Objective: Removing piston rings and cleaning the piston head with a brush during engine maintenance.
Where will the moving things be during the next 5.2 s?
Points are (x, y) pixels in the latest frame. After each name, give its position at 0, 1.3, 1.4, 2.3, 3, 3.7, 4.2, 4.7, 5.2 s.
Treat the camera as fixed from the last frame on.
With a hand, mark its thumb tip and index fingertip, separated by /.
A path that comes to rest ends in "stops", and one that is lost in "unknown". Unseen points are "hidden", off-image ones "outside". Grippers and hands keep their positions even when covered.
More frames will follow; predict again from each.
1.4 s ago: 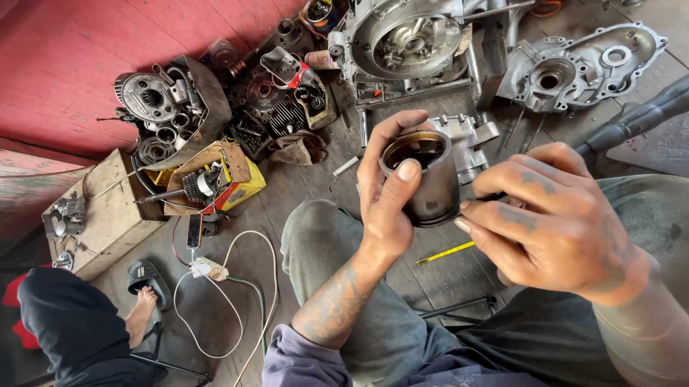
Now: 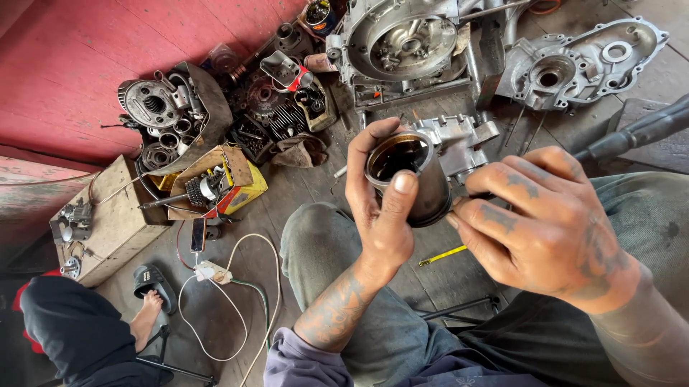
metal engine piston: (409, 178) (413, 179) (412, 179) (403, 176) (388, 165) (375, 178) (398, 171) (357, 183) (374, 180)
black-handled brush: (624, 138) (610, 142) (611, 144) (597, 140) (609, 117) (647, 84) (588, 117) (606, 99) (557, 121)
left hand: (405, 178)/(392, 126) (437, 172)/(399, 135) (437, 174)/(396, 137) (422, 166)/(388, 135) (386, 148)/(365, 123) (380, 178)/(343, 128) (401, 151)/(381, 120) (349, 182)/(329, 134) (366, 168)/(358, 125)
right hand: (452, 204)/(471, 217) (448, 209)/(470, 221) (447, 211)/(470, 222) (438, 207)/(458, 217) (443, 195)/(456, 195) (504, 118)/(524, 122) (443, 197)/(454, 198) (478, 143)/(491, 154) (432, 206)/(441, 203)

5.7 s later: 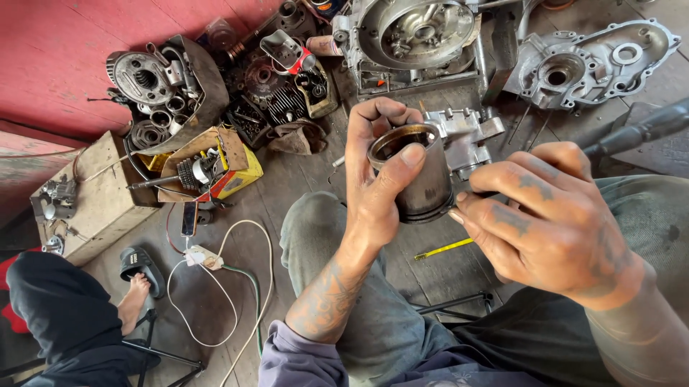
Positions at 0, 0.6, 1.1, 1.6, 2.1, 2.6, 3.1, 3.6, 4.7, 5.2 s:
metal engine piston: (413, 172) (416, 169) (377, 165) (380, 171) (516, 188) (470, 170) (425, 215) (412, 225) (441, 215) (404, 178)
black-handled brush: (630, 135) (623, 125) hidden hidden hidden hidden hidden hidden (596, 220) (605, 230)
left hand: (415, 154)/(400, 116) (434, 158)/(398, 119) (340, 165)/(343, 113) (329, 176)/(335, 101) (444, 205)/(474, 164) (503, 208)/(467, 115) (444, 235)/(432, 185) (439, 249)/(413, 195) (465, 238)/(430, 179) (433, 202)/(397, 147)
right hand: (455, 201)/(469, 212) (459, 204)/(476, 210) (519, 99)/(535, 104) (405, 228)/(421, 147) (564, 226)/(517, 140) (516, 174)/(516, 133) (476, 216)/(480, 211) (454, 224)/(449, 213) (457, 182)/(438, 172) (456, 194)/(444, 129)

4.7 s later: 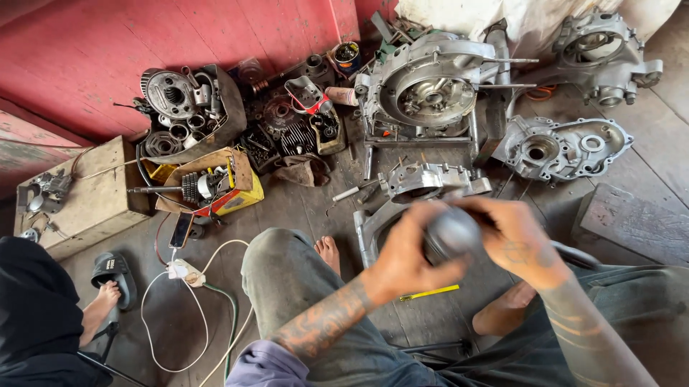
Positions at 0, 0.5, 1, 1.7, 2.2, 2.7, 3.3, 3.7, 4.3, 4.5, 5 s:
metal engine piston: (449, 236) (423, 200) (440, 205) (442, 209) (420, 200) (441, 208) (419, 217) (424, 212) (402, 217) (413, 216) (414, 217)
black-handled brush: (574, 256) (581, 260) (590, 266) (591, 270) (614, 265) (595, 272) (611, 255) (586, 262) stops
left hand: (467, 260)/(443, 204) (446, 222)/(420, 174) (462, 227)/(433, 179) (462, 231)/(425, 180) (447, 217)/(413, 179) (459, 230)/(424, 183) (446, 241)/(410, 186) (448, 234)/(417, 186) (411, 233)/(406, 189) (423, 233)/(412, 190) (427, 238)/(410, 193)
right hand: (461, 214)/(446, 204) (465, 217)/(460, 165) (468, 220)/(464, 189) (460, 229)/(456, 197) (483, 207)/(483, 153) (461, 224)/(450, 178) (497, 182)/(503, 129) (453, 221)/(448, 157) (461, 196)/(454, 151) (446, 225)/(436, 164) (449, 226)/(437, 185)

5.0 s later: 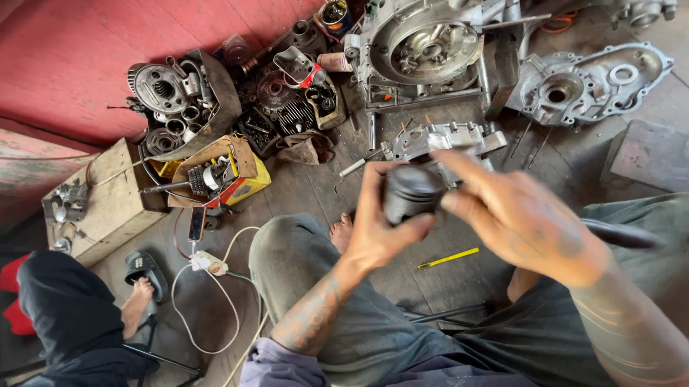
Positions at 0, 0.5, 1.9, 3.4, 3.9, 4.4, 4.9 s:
metal engine piston: (411, 196) (414, 197) (411, 202) (436, 219) (432, 206) (403, 209) (421, 211)
black-handled brush: (614, 233) (604, 238) (622, 263) (636, 219) (622, 246) (611, 219) (619, 256)
left hand: (427, 218)/(405, 169) (426, 218)/(410, 167) (417, 228)/(406, 167) (439, 243)/(444, 178) (432, 219)/(440, 168) (391, 222)/(419, 163) (411, 226)/(421, 175)
right hand: (450, 202)/(435, 156) (450, 209)/(439, 137) (447, 209)/(432, 156) (494, 136)/(499, 78) (452, 220)/(436, 146) (463, 159)/(462, 103) (447, 224)/(433, 150)

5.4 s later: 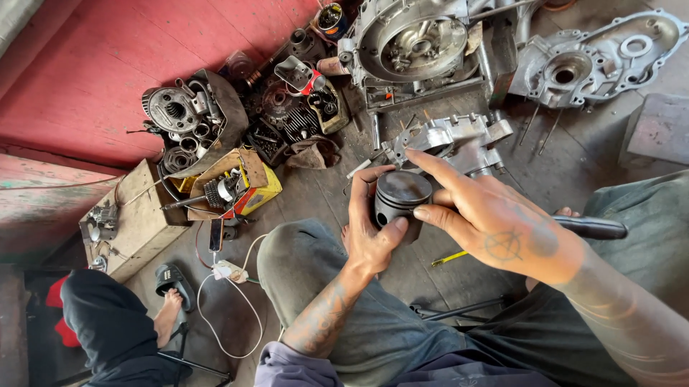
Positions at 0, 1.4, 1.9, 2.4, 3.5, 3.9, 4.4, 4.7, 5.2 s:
metal engine piston: (402, 204) (371, 203) (393, 201) (395, 208) (387, 191) (410, 192) (406, 193) (384, 207) (398, 183)
black-handled brush: (588, 227) hidden (571, 247) (569, 223) (581, 235) (586, 240) (598, 242) (617, 194) hidden
left hand: (404, 218)/(394, 172) (354, 216)/(375, 163) (384, 218)/(391, 165) (390, 227)/(388, 172) (376, 203)/(398, 147) (408, 212)/(400, 158) (415, 222)/(387, 161) (378, 243)/(367, 167) (399, 209)/(378, 152)
right hand: (424, 213)/(401, 150) (436, 151)/(427, 105) (410, 216)/(399, 145) (417, 224)/(400, 151) (427, 200)/(414, 127) (428, 212)/(419, 136) (436, 219)/(419, 143) (471, 133)/(483, 75) (428, 208)/(419, 133)

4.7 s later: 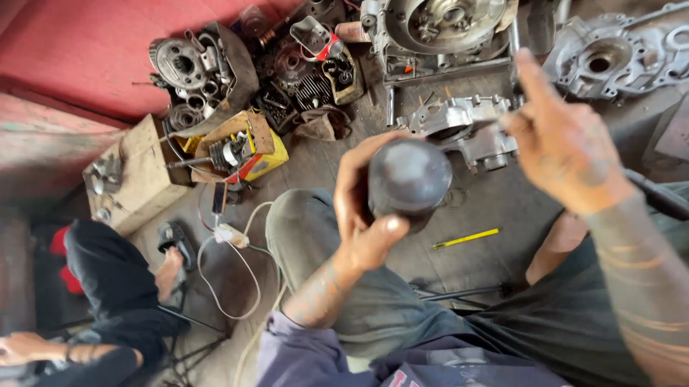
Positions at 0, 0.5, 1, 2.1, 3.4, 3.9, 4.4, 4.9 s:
metal engine piston: (408, 185) (422, 161) (395, 190) (417, 190) (395, 170) (412, 182) (379, 220) (427, 181)
black-handled brush: (655, 193) hidden hidden hidden hidden (606, 233) (638, 202) (647, 262)
left hand: (399, 223)/(392, 140) (422, 189)/(403, 127) (379, 217)/(391, 145) (394, 211)/(419, 143) (373, 170)/(403, 124) (394, 187)/(410, 140) (339, 232)/(395, 168) (422, 199)/(430, 135)
right hand: (502, 116)/(524, 52) (451, 191)/(451, 108) (472, 143)/(462, 84) (494, 123)/(503, 61) (449, 166)/(450, 87) (437, 201)/(429, 117) (497, 119)/(509, 68) (458, 194)/(455, 112)

